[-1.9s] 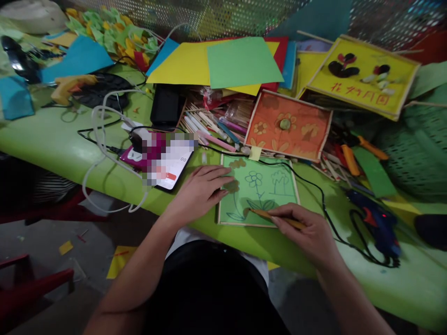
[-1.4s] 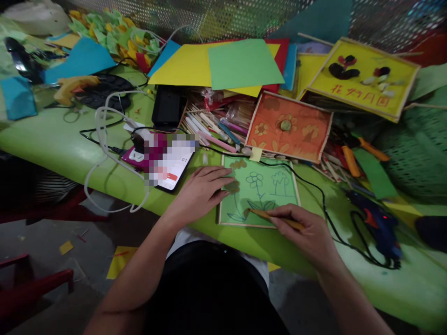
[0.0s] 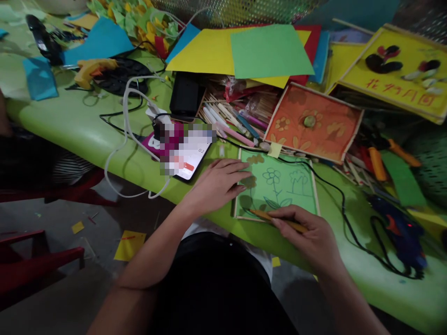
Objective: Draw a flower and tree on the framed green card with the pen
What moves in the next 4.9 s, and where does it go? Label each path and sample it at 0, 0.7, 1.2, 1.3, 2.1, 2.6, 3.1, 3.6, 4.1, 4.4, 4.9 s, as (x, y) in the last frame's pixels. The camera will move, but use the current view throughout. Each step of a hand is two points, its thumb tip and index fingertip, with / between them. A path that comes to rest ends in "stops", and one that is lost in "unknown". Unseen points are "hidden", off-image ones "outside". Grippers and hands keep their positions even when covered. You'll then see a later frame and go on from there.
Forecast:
gold marker pen: (278, 221) (279, 222) (279, 222) (278, 222) (280, 222) (280, 221) (279, 221) (282, 223) (283, 222) (281, 222) (292, 224)
right hand: (273, 217)/(269, 218) (274, 219)/(270, 220) (273, 219)/(270, 220) (273, 219)/(269, 219) (275, 220)/(272, 221) (275, 219)/(272, 220) (273, 219)/(270, 219) (277, 219)/(275, 221) (278, 220)/(276, 222) (278, 219)/(275, 221) (284, 220)/(285, 222)

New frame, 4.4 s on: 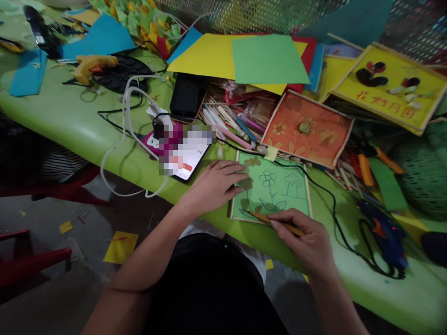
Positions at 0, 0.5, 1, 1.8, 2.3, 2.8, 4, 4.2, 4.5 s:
gold marker pen: (277, 223) (286, 226) (285, 227) (284, 226) (274, 224) (270, 221) (273, 223) (270, 223) (275, 225)
right hand: (274, 221)/(270, 223) (280, 222)/(280, 224) (277, 224)/(277, 225) (276, 223)/(275, 225) (268, 222)/(266, 222) (265, 220)/(261, 220) (268, 221)/(265, 223) (267, 220)/(263, 222) (272, 223)/(270, 225)

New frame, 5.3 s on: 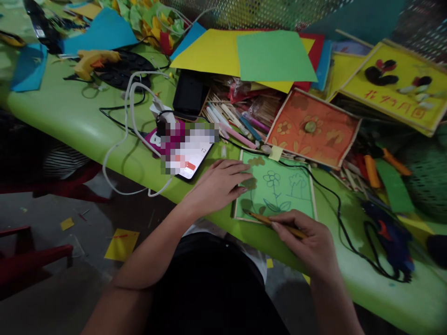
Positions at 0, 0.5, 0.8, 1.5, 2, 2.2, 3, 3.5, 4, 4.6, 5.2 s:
right hand: (273, 223)/(270, 223) (275, 223)/(272, 223) (270, 221)/(266, 221) (269, 221)/(265, 221) (273, 222)/(269, 223) (274, 223)/(270, 224) (275, 225)/(272, 226) (275, 223)/(271, 224) (278, 225)/(275, 226) (279, 225)/(275, 226) (281, 226)/(278, 229)

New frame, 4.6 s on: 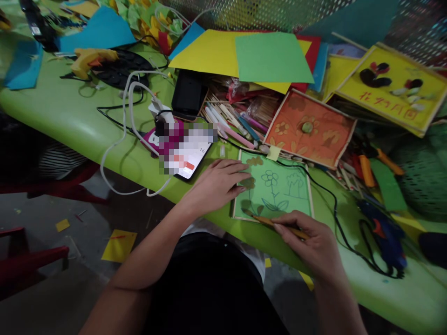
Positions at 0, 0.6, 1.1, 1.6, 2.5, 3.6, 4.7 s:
gold marker pen: (280, 226) (281, 226) (286, 228) (286, 227) (282, 226) (319, 205) (318, 194)
left hand: (244, 187)/(252, 178) (244, 187)/(252, 178) (245, 187)/(252, 178) (244, 187)/(252, 178) (245, 187)/(252, 178) (231, 197)/(239, 192) (230, 193)/(241, 179)
right hand: (277, 224)/(274, 225) (279, 225)/(276, 227) (281, 225)/(278, 226) (280, 225)/(279, 227) (276, 224)/(274, 225) (329, 209)/(327, 205) (329, 200)/(326, 193)

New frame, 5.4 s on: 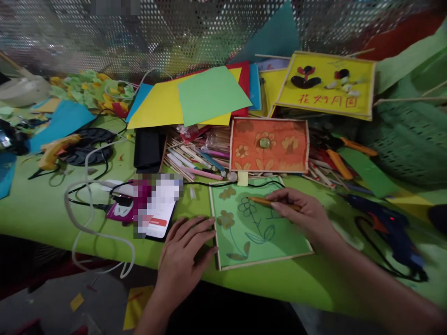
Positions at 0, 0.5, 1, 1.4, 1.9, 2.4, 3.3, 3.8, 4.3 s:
gold marker pen: (275, 204) (274, 206) (277, 213) (273, 217) (271, 217) (271, 216) (271, 216) (274, 216) (277, 216)
right hand: (271, 204)/(268, 201) (280, 204)/(277, 202) (271, 215)/(272, 213) (269, 217)/(268, 217) (267, 218)/(266, 217) (268, 217)/(266, 218) (268, 216)/(267, 218) (270, 216)/(269, 217) (274, 215)/(274, 218)

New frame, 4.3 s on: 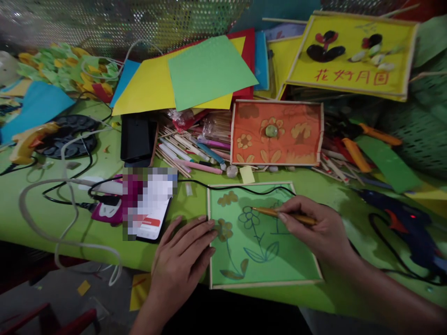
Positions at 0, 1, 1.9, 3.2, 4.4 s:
right hand: (280, 214)/(280, 217) (276, 214)/(275, 216) (273, 217)/(271, 218) (275, 214)/(274, 217) (279, 215)/(279, 221)

